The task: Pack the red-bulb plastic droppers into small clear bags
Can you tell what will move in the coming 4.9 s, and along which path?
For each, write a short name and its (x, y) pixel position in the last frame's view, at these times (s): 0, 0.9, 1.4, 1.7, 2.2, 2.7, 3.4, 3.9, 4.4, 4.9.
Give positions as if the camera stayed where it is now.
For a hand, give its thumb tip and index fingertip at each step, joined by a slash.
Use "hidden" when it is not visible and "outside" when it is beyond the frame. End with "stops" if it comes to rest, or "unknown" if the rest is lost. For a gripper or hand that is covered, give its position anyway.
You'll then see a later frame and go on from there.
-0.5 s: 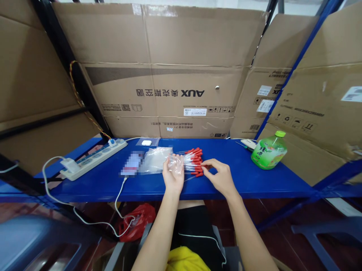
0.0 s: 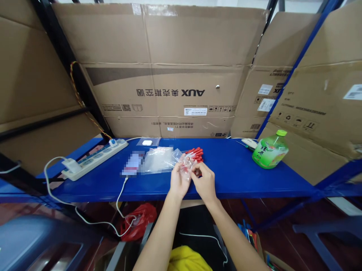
red-bulb plastic dropper: hidden (195, 172) (198, 164) (197, 165) (183, 170) (186, 165) hidden hidden hidden hidden
red-bulb plastic dropper: hidden hidden hidden hidden hidden hidden (196, 175) (195, 172) (191, 168) (186, 166)
left hand: (184, 161)/(184, 153) (176, 160)/(175, 154) (174, 160)/(173, 154) (173, 159)/(172, 154) (179, 160)/(177, 151) (187, 163)/(187, 152) (181, 159)/(184, 151) (177, 156)/(178, 148) (181, 158)/(181, 148) (188, 163)/(191, 152)
right hand: (193, 171)/(192, 174) (202, 171)/(202, 170) (206, 166)/(204, 165) (208, 167)/(205, 166) (185, 175)/(184, 172) (190, 172)/(189, 175) (204, 175)/(201, 172) (204, 172)/(203, 172) (197, 170)/(196, 169) (191, 170)/(189, 170)

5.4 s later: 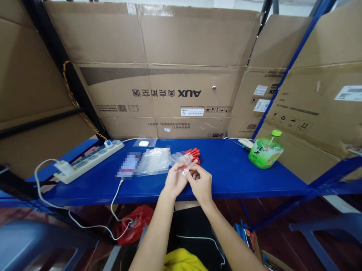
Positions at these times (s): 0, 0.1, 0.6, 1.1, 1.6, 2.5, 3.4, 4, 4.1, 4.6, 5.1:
small clear zip bag: (181, 163) (181, 163) (182, 167) (173, 169) (173, 169) (182, 166) (180, 166) (173, 169) (172, 169) (168, 168) (179, 167)
red-bulb plastic dropper: hidden hidden hidden hidden hidden hidden hidden (188, 172) (188, 172) (192, 169) (180, 171)
left hand: (185, 164)/(193, 155) (185, 163)/(192, 155) (180, 162)/(184, 154) (171, 163)/(171, 156) (170, 163)/(174, 156) (179, 163)/(181, 153) (180, 164)/(182, 155) (171, 165)/(170, 154) (170, 165)/(170, 154) (165, 165)/(165, 154) (177, 166)/(179, 154)
right hand: (189, 171)/(188, 172) (189, 171)/(187, 172) (186, 172)/(185, 169) (199, 168)/(194, 162) (200, 164)/(198, 163) (185, 172)/(184, 169) (188, 170)/(185, 170) (194, 173)/(192, 172) (194, 173)/(193, 173) (201, 171)/(198, 171) (182, 175)/(179, 171)

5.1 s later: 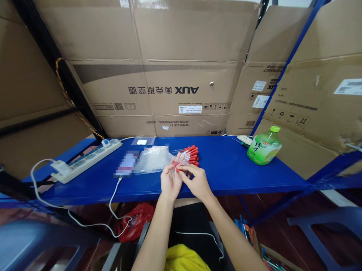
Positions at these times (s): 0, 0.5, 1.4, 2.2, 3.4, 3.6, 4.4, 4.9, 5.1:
small clear zip bag: (176, 165) (180, 164) (181, 165) (180, 167) (182, 156) stops
left hand: (175, 164)/(177, 153) (178, 165)/(182, 154) (175, 160)/(189, 160) (174, 151)/(173, 153) (181, 141)/(181, 144) stops
right hand: (180, 173)/(176, 170) (183, 171)/(180, 170) (192, 166)/(190, 166) (187, 152)/(191, 156) (181, 144)/(183, 146) stops

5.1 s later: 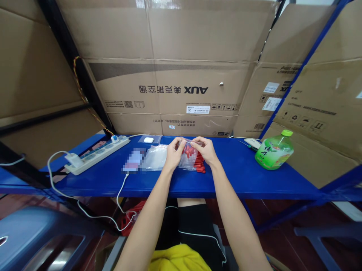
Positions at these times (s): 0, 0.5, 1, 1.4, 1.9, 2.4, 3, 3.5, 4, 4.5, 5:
small clear zip bag: (188, 155) (185, 155) (186, 154) (186, 154) (187, 153) (188, 150) (224, 151) (225, 154) stops
small clear zip bag: hidden hidden hidden hidden hidden hidden (166, 155) (166, 154) (172, 131) (188, 131) (193, 141)
left hand: (186, 141)/(186, 143) (186, 141)/(187, 143) (186, 141)/(186, 142) (186, 141)/(185, 143) (190, 142)/(190, 144) (182, 136)/(183, 141) (173, 138)/(171, 138) (168, 151)/(161, 144) (171, 134)/(171, 126) (190, 139)/(189, 135) (193, 142)/(193, 145)
right hand: (190, 144)/(192, 145) (191, 143)/(191, 144) (191, 142)/(191, 144) (191, 142)/(192, 145) (190, 143)/(192, 147) (196, 139)/(194, 142) (222, 137)/(225, 144) (212, 129)/(209, 128) (210, 135)/(207, 135) (197, 138)/(197, 139) (194, 140)/(194, 142)

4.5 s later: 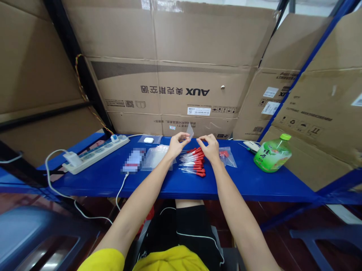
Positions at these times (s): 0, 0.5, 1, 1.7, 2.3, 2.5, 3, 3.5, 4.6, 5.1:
small clear zip bag: (189, 132) (194, 142) (193, 139) (199, 132) (186, 137) (184, 141) (178, 147) (176, 147) (183, 148) (180, 148)
red-bulb plastic dropper: hidden hidden hidden hidden hidden hidden (194, 151) (201, 147) (184, 151) (181, 150)
left hand: (191, 140)/(190, 137) (194, 143)/(193, 147) (190, 140)/(190, 142) (192, 137)/(193, 144) (180, 128)/(188, 126) (175, 131)/(184, 132) (165, 140)/(169, 142) (162, 142)/(168, 143) (174, 142)/(175, 142) (165, 142)/(172, 142)
right hand: (198, 140)/(198, 141) (195, 142)/(195, 144) (198, 141)/(199, 143) (208, 135)/(209, 133) (196, 140)/(202, 133) (195, 141)/(200, 135) (202, 152)/(201, 150) (212, 146)/(211, 145) (205, 150)/(202, 150) (206, 151)/(206, 152)

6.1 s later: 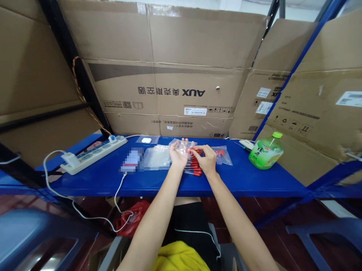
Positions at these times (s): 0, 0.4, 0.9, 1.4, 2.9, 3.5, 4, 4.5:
small clear zip bag: (182, 148) (183, 147) (175, 146) (171, 146) (174, 145) (176, 145) (164, 144) (166, 144)
red-bulb plastic dropper: hidden hidden hidden (188, 151) (180, 143) (178, 144) hidden hidden
left hand: (178, 142)/(179, 141) (179, 142)/(180, 140) (168, 142)/(166, 138) (161, 144)/(161, 141) (169, 142)/(167, 138) (173, 141)/(172, 137) (155, 144)/(155, 139) (155, 144)/(156, 140)
right hand: (193, 150)/(194, 151) (191, 151)/(188, 153) (196, 146)/(189, 144) (190, 148)/(188, 146) (184, 144)/(182, 142) (186, 144)/(183, 145) (178, 145)/(176, 143) (169, 149)/(171, 147)

